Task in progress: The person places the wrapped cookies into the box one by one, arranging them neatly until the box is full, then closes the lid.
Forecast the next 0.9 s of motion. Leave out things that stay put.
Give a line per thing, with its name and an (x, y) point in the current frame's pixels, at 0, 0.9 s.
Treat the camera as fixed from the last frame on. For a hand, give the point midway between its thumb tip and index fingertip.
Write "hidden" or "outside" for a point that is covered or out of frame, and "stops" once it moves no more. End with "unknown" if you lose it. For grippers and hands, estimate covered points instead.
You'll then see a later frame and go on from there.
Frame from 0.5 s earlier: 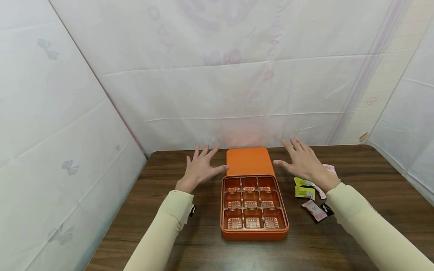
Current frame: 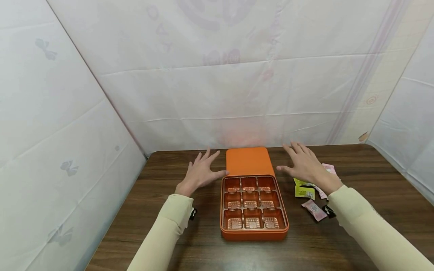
left hand: (218, 161) (222, 182)
right hand: (276, 156) (286, 166)

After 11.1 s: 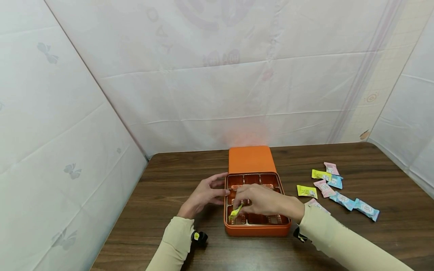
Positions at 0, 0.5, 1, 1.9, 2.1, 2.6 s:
right hand: (231, 214) (229, 213) (233, 209) (250, 199) (255, 196) (267, 191)

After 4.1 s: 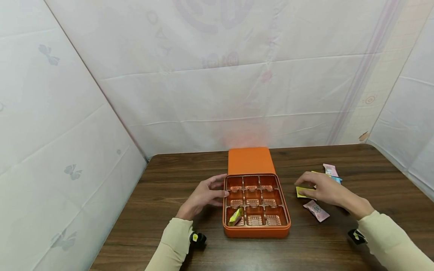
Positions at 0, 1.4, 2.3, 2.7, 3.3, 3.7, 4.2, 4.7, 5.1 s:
yellow wrapped cookie: (304, 193) (304, 189) (299, 186) (298, 184) (295, 183) (294, 183) (292, 182) (290, 181) (285, 184)
right hand: (293, 190) (299, 190) (296, 188) (295, 186) (293, 186) (292, 185) (291, 184) (287, 184) (282, 186)

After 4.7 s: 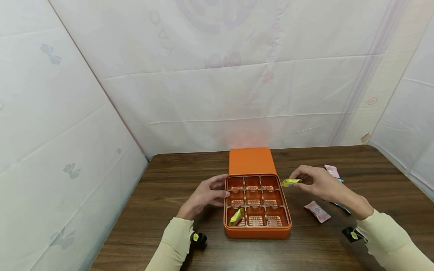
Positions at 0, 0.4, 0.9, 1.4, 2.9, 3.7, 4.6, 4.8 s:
yellow wrapped cookie: (291, 182) (286, 184) (280, 186) (276, 188) (264, 196) (258, 202) (255, 209) (255, 210)
right hand: (288, 185) (283, 186) (277, 189) (273, 190) (259, 198) (253, 205) (251, 212) (252, 212)

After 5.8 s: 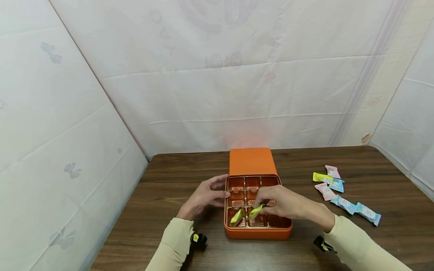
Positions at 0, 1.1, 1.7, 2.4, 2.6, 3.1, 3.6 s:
right hand: (252, 213) (253, 214) (252, 215) (252, 210) (254, 206) (260, 197) (268, 190)

